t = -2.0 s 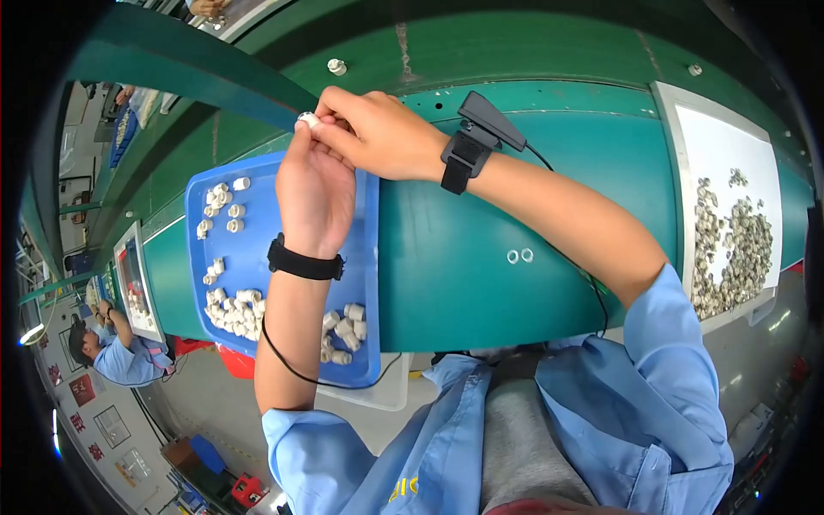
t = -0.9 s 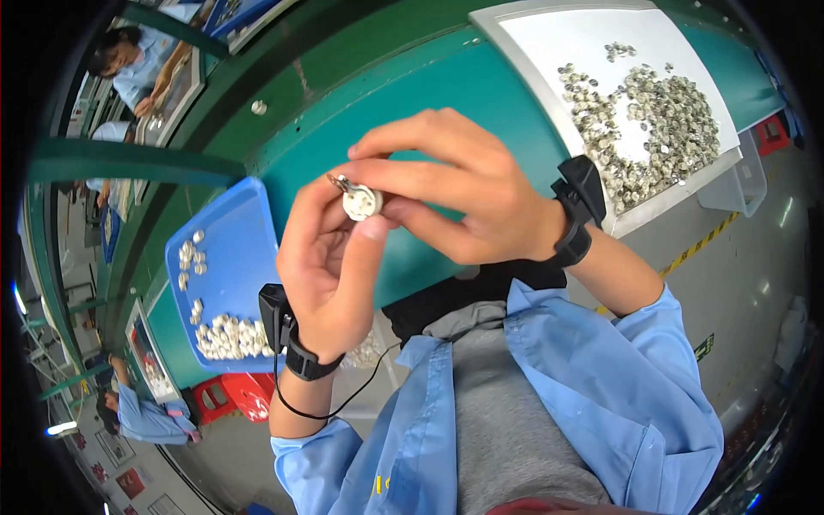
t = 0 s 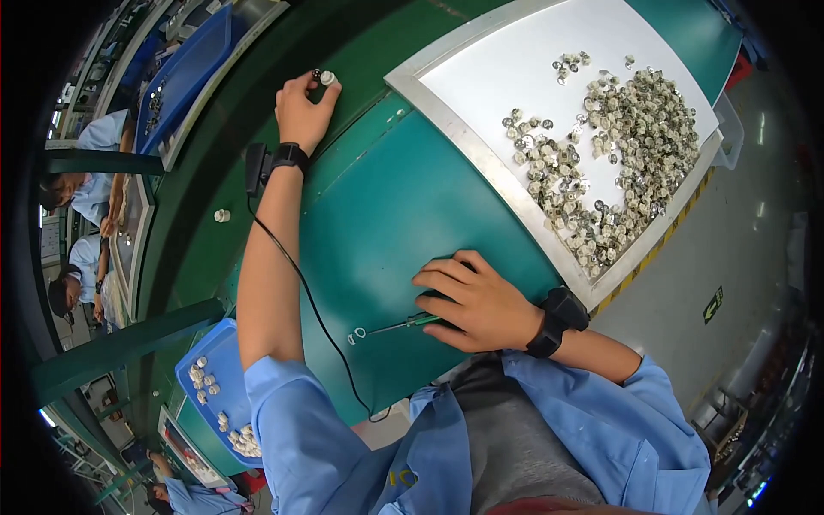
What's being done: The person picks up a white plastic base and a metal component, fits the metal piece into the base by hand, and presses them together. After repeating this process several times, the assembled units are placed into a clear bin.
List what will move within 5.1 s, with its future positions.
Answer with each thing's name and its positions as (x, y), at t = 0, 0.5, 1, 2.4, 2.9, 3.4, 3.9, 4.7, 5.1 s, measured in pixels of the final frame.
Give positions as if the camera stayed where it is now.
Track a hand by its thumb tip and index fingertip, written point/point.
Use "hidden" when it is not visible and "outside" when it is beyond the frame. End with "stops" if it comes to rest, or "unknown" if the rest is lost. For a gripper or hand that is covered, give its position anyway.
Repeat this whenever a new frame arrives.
white plastic base: hidden hidden hidden (351, 428) (390, 455) (392, 456) (397, 453) (389, 415) (388, 434)
small metal component: hidden hidden hidden (455, 333) (394, 455) (413, 439) (419, 433) (410, 416) (396, 439)
left hand: (333, 87)/(314, 78) (195, 353)/(185, 332) (262, 437)/(251, 432) (360, 437)/(364, 414) (410, 457)/(411, 429) (427, 434)/(411, 427) (426, 434)/(414, 425) (372, 416)/(389, 398) (362, 440)/(377, 416)
right hand: (433, 328)/(428, 308) (566, 177)/(562, 159) (568, 154)/(566, 141) (470, 338)/(466, 323) (422, 455)/(413, 461) (433, 448)/(426, 452) (431, 440)/(419, 437) (420, 416)/(408, 410) (408, 436)/(395, 434)

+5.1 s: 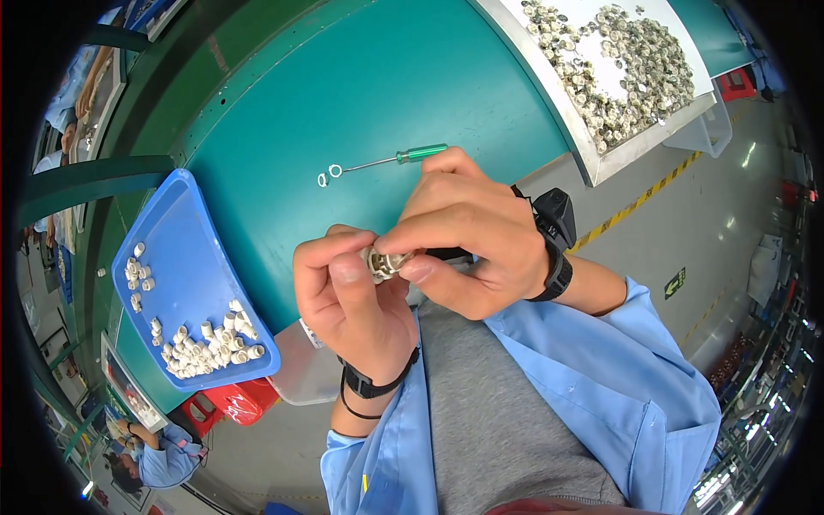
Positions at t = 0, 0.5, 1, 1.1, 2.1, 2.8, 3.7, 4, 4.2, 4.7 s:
white plastic base: (372, 261) (374, 300) (389, 358) (393, 368) (381, 379) (394, 356) (387, 288) (363, 257) (316, 244) (188, 175)
small metal component: (388, 264) (400, 294) (409, 345) (412, 355) (398, 377) (407, 354) (396, 288) (363, 240) (310, 218) (182, 166)
left hand: (332, 264)/(357, 237) (375, 324)/(358, 263) (406, 409)/(368, 323) (400, 427)/(365, 333) (363, 468)/(349, 390) (392, 382)/(369, 342) (349, 289)/(358, 259) (331, 274)/(331, 247) (297, 267)/(278, 238) (175, 200)/(165, 196)
right hand: (405, 264)/(389, 248) (412, 293)/(410, 278) (412, 327)/(421, 320) (411, 338)/(420, 330) (414, 379)/(417, 361) (417, 361)/(413, 338) (408, 303)/(402, 277) (373, 264)/(360, 238) (321, 245)/(308, 232) (167, 185)/(165, 198)

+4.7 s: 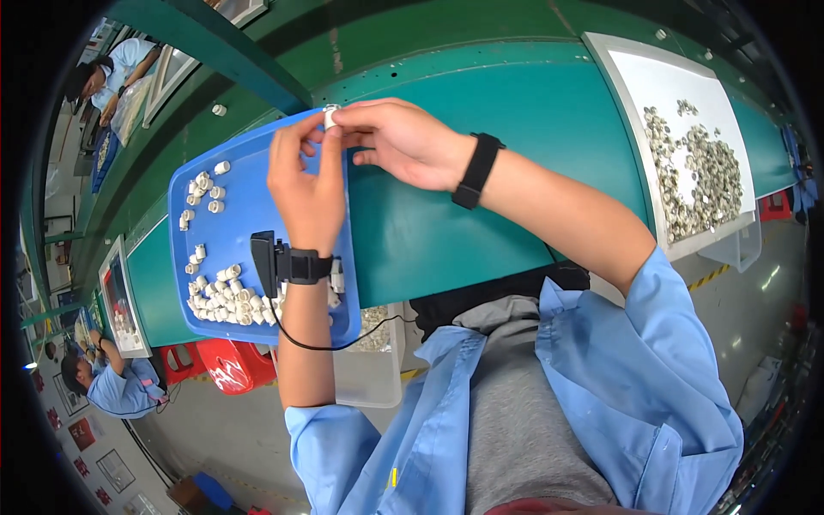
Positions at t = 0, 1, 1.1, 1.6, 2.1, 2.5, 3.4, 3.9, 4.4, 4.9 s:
white plastic base: (331, 121) (281, 124) (280, 123) (282, 105) (386, 211) (438, 180) (527, 8) (527, 8) (527, 8) hidden
small metal component: (331, 109) (283, 114) (281, 113) (283, 98) (379, 184) (431, 156) (526, 3) (526, 3) (526, 3) hidden
white plastic base: hidden hidden hidden hidden hidden hidden hidden hidden (222, 259) (597, 265)
small metal component: hidden hidden hidden hidden hidden hidden hidden hidden (691, 180) (636, 255)
left hand: (335, 132)/(322, 124) (280, 119)/(277, 117) (279, 120)/(277, 117) (279, 113)/(274, 109) (404, 229)/(373, 184) (492, 179)/(496, 133) (522, 17)/outside (236, 287)/(227, 269) (233, 264)/(225, 248) (613, 264)/(613, 249)
right hand: (338, 113)/(325, 124) (282, 102)/(267, 116) (280, 102)/(266, 115) (278, 99)/(267, 108) (431, 225)/(388, 182) (530, 186)/(506, 152) (693, 193)/(690, 184) (693, 180)/(692, 167) (693, 187)/(697, 174) (634, 259)/(661, 217)

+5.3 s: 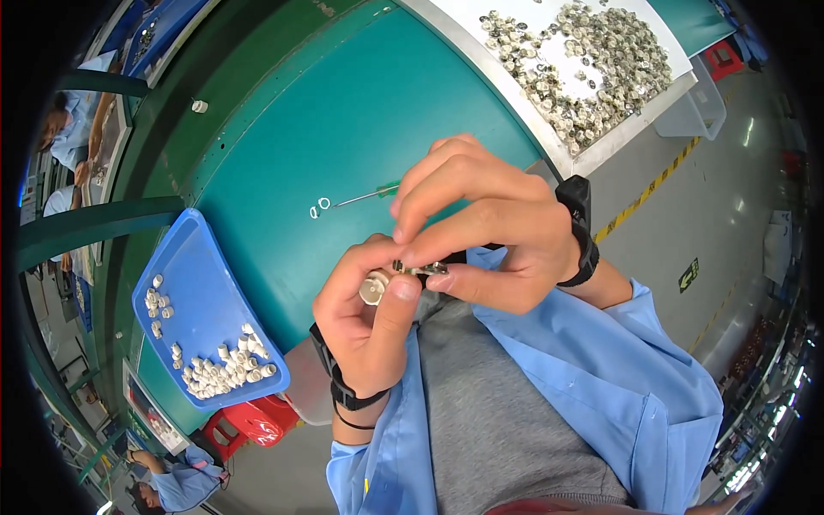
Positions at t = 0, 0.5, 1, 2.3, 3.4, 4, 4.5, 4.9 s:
white plastic base: (373, 290) (368, 286) (375, 280) (380, 272) (401, 285) (408, 283) (395, 266) (397, 271)
small metal component: (415, 269) (396, 247) (397, 248) (389, 276) (406, 285) (416, 285) (395, 251) (393, 256)
left hand: (408, 276)/(407, 245) (397, 269)/(393, 226) (390, 278)/(393, 220) (345, 260)/(367, 259) (385, 283)/(380, 273) (397, 274)/(389, 273) (369, 252)/(381, 251) (378, 267)/(410, 251)
right hand: (435, 266)/(426, 259) (422, 255)/(426, 242) (414, 248)/(406, 228) (410, 269)/(387, 262) (419, 287)/(416, 272) (426, 286)/(417, 271) (422, 268)/(412, 240) (405, 265)/(388, 241)

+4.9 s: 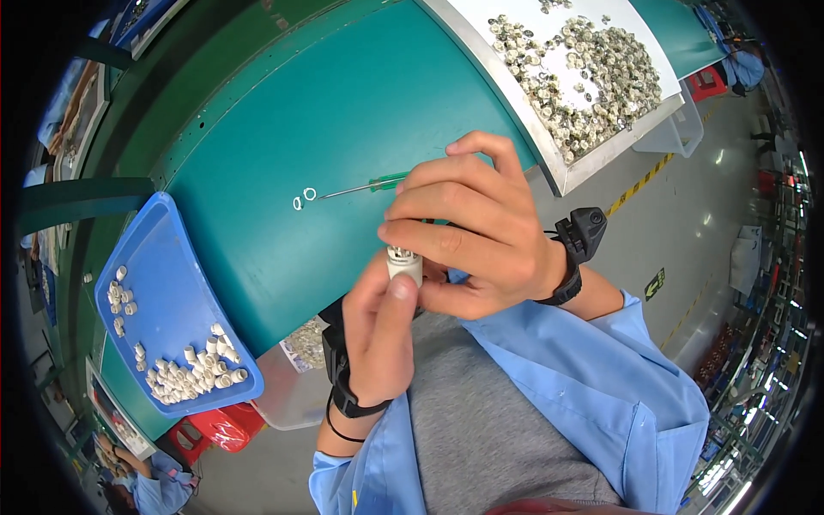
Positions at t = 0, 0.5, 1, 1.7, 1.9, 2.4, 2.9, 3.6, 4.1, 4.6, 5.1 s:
white plastic base: (404, 270) (386, 259) (124, 222) (122, 208) (123, 209) (121, 205) (137, 268) (394, 437) (391, 295) (376, 280) (376, 278)
small metal component: (400, 254) (382, 248) (123, 213) (119, 202) (121, 202) (119, 198) (124, 256) (373, 431) (383, 288) (367, 274) (368, 273)
left hand: (385, 266)/(417, 249) (381, 260)/(418, 251) (117, 228)/(136, 210) (119, 212)/(136, 210) (119, 212)/(135, 210) (119, 206)/(135, 201) (123, 282)/(156, 252) (368, 470)/(399, 381) (380, 299)/(406, 288) (366, 283)/(389, 272) (365, 283)/(387, 270)
right hand: (409, 265)/(398, 237) (398, 262)/(375, 243) (140, 229)/(145, 208) (130, 216)/(147, 209) (131, 216)/(149, 213) (130, 211)/(146, 212) (156, 275)/(134, 232) (394, 408)/(397, 449) (402, 306)/(391, 278) (388, 288)/(376, 265) (386, 287)/(376, 264)

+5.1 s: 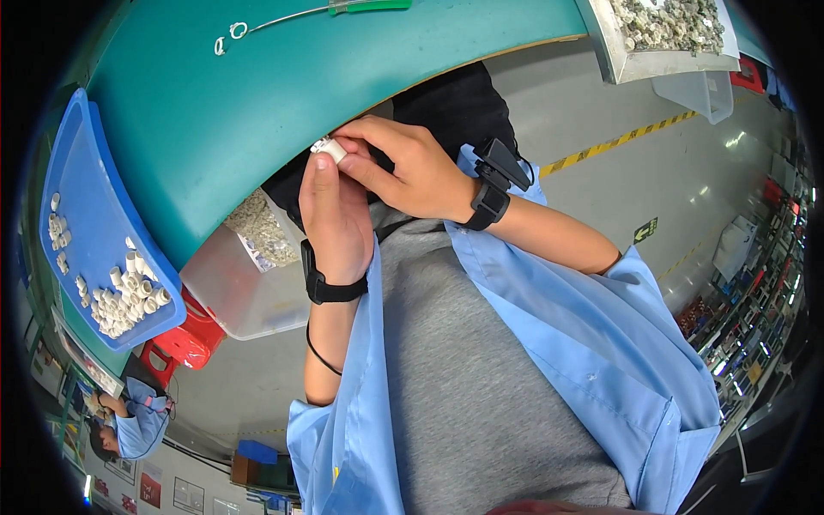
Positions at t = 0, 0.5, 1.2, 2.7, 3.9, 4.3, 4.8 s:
white plastic base: (332, 152) (334, 152) (332, 149) (430, 267) (320, 144) hidden hidden
small metal component: (321, 144) (322, 144) (319, 142) (408, 232) (296, 118) hidden hidden
left hand: (315, 157)/(349, 141) (314, 156)/(351, 144) (312, 161)/(353, 147) (416, 292)/(464, 221) (263, 150)/(363, 119) unknown
right hand: (346, 165)/(334, 132) (346, 162)/(334, 129) (347, 167)/(334, 131) (414, 263)/(409, 226) (330, 160)/(275, 100) outside (642, 7)/outside

